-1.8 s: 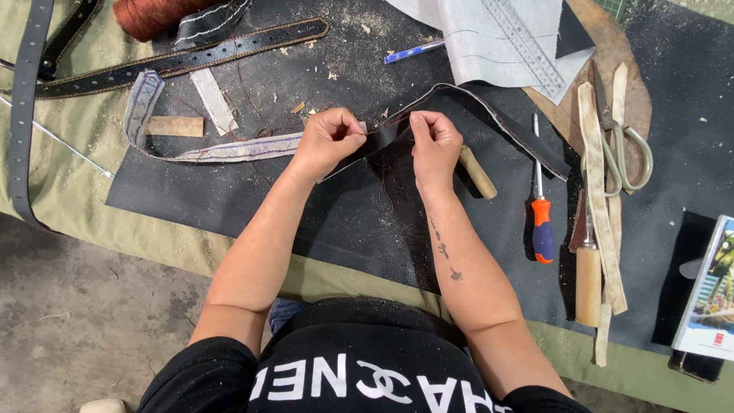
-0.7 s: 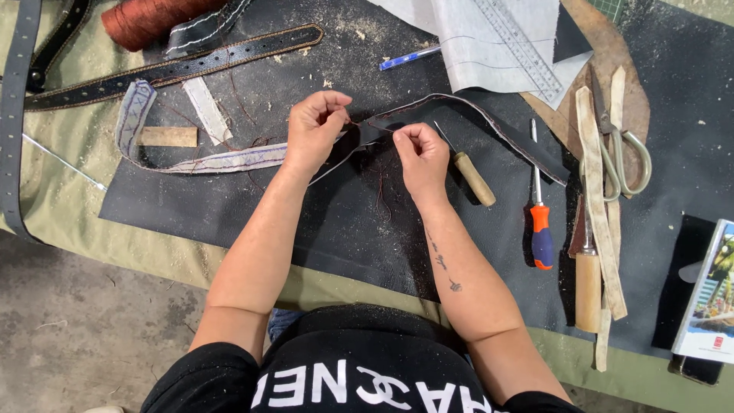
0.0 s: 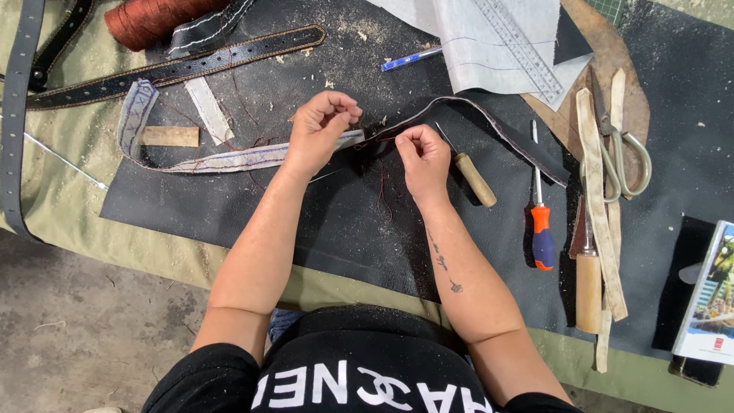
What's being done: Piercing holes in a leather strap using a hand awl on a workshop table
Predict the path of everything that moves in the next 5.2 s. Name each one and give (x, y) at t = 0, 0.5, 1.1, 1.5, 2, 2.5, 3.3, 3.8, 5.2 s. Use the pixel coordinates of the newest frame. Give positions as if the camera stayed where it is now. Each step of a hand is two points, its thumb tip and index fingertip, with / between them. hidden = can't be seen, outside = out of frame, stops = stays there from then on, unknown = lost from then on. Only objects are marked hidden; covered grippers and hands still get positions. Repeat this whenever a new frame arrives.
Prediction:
small awl with wooden handle: (470, 174) (470, 174) (470, 174) (470, 174) (470, 174) (465, 176) (409, 166) (412, 166) (417, 164)
left hand: (350, 113)/(355, 106) (355, 128)/(343, 152) (366, 153)/(363, 163) (352, 150)/(353, 146) (348, 142)/(354, 133) (362, 154)/(358, 151) (367, 130)/(373, 118) (368, 131)/(372, 116) (381, 136)/(382, 131)
right hand: (398, 138)/(398, 140) (399, 135)/(398, 137) (399, 135)/(398, 137) (399, 134)/(399, 136) (398, 136)/(397, 138) (451, 188)/(468, 162) (406, 171)/(410, 153) (408, 172)/(414, 154) (413, 170)/(418, 152)

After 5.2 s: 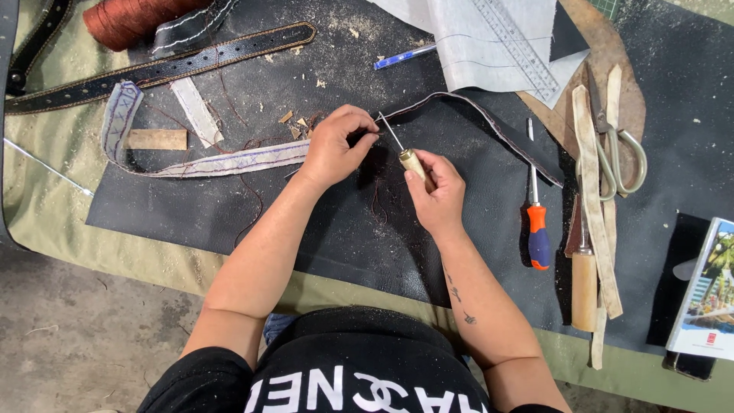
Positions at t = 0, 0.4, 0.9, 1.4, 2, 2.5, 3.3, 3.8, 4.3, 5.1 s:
small awl with wooden handle: (412, 164) (411, 166) (411, 168) (409, 168) (410, 168) (409, 168) (407, 167) (407, 167) (409, 167) (429, 160)
left hand: (375, 136)/(376, 131) (361, 120)/(366, 122) (370, 138)/(369, 125) (366, 129)/(367, 126) (371, 137)/(371, 131) (368, 131)/(369, 129) (365, 125)/(369, 128) (370, 137)/(370, 141) (368, 132)/(370, 135) (356, 120)/(349, 121)
right hand: (408, 171)/(413, 152) (408, 172)/(414, 152) (409, 175)/(414, 156) (408, 175)/(412, 156) (407, 175)/(412, 156) (407, 175)/(412, 156) (404, 174)/(410, 154) (403, 173)/(410, 154) (406, 172)/(411, 154) (427, 166)/(437, 151)

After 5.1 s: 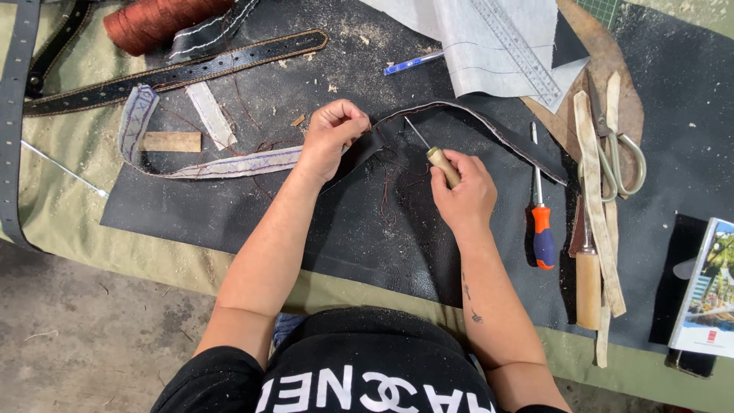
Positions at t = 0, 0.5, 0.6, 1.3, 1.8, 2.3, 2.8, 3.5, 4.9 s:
small awl with wooden handle: (440, 162) (398, 195) stops
left hand: (368, 124)/(361, 124) (372, 123)/(369, 127) (376, 126)/(374, 130) (381, 140)/(376, 145) (379, 143)/(380, 135) (384, 130)/(373, 134) (385, 126)/(385, 132) (388, 139)/(386, 126) (382, 130)/(381, 129)
right hand: (436, 169)/(446, 154) (412, 160)/(419, 141) (392, 155)/(400, 134) (379, 147)/(378, 146) (390, 141)/(386, 144) (381, 146)/(382, 147) (384, 140)/(385, 140) (395, 144)/(391, 144) (397, 142)/(395, 130)

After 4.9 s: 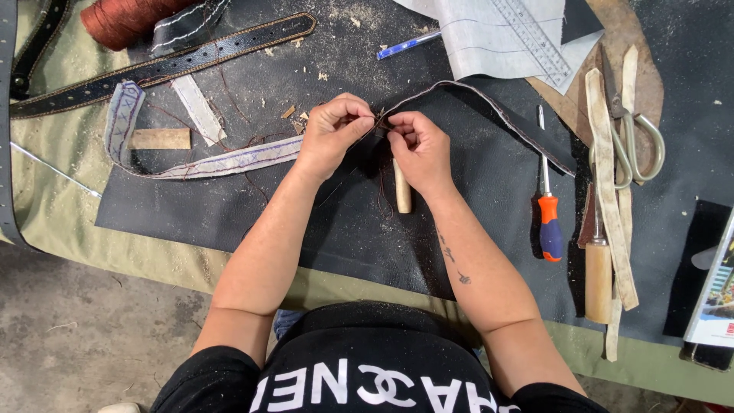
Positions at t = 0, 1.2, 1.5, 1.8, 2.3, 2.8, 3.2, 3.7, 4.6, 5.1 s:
black leather strap with red stitching thread: (442, 85) (440, 85) (441, 86) (440, 86) (437, 92) (442, 97) (434, 111) (430, 110) (434, 103) (436, 105)
left hand: (375, 121)/(373, 120) (361, 116)/(372, 106) (371, 151)/(386, 144) (379, 164)/(389, 158) (381, 160)/(380, 158) (394, 179)/(396, 174) (375, 165)/(379, 154) (326, 138)/(322, 133) (354, 154)/(357, 158) (391, 173)/(391, 192)
right hand: (392, 133)/(390, 120) (403, 120)/(396, 119) (408, 116)/(403, 115) (413, 114)/(406, 115) (419, 139)/(415, 140) (411, 174)/(405, 175) (411, 176)/(405, 177) (414, 176)/(408, 177) (418, 180)/(411, 178) (386, 195)/(384, 193)

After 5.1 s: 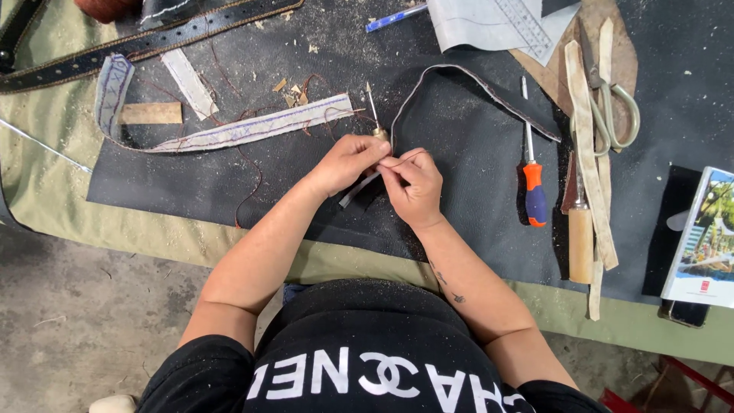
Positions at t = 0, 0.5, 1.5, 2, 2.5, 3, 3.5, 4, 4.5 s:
black leather strap with red stitching thread: (428, 72) (409, 73) (422, 72) (421, 87) (404, 86) (398, 83) (405, 97) (447, 86) (442, 70)
left hand: (385, 143)/(385, 162) (353, 115)/(359, 116) (363, 120)/(359, 125) (350, 126)/(342, 123) (337, 127)/(340, 122) (330, 121)/(335, 121) (337, 123)/(340, 122) (381, 114)/(381, 113) (362, 98)/(373, 102)
right hand: (381, 162)/(379, 159) (362, 186)/(355, 187) (389, 195)/(385, 185) (402, 179)/(400, 168) (452, 112)/(463, 87) (460, 105)/(462, 104) (479, 98)/(483, 106) (567, 37)/(573, 49) (544, 8)/(557, 20)

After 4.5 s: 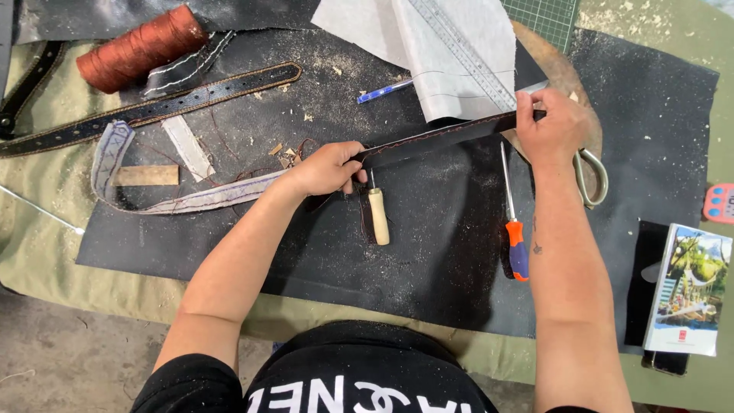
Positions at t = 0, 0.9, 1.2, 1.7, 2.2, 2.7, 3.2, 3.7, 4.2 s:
black leather strap with red stitching thread: (430, 140) (449, 123) (448, 123) (449, 134) (450, 127) (439, 161) (450, 164) (446, 133) (447, 135)
left hand: (356, 164)/(366, 167) (374, 160)/(380, 142) (381, 168)/(388, 150) (378, 153)/(382, 154) (370, 148)/(374, 153) (380, 150)/(384, 156) (387, 182)/(392, 186) (376, 173)/(387, 179) (367, 170)/(378, 167)
right hand: (518, 92)/(530, 100) (382, 161)/(384, 150) (382, 163)/(384, 146) (378, 169)/(385, 157) (378, 165)/(378, 158) (384, 160)/(389, 159) (422, 144)/(426, 136) (459, 131)/(460, 136) (465, 131)/(466, 142)

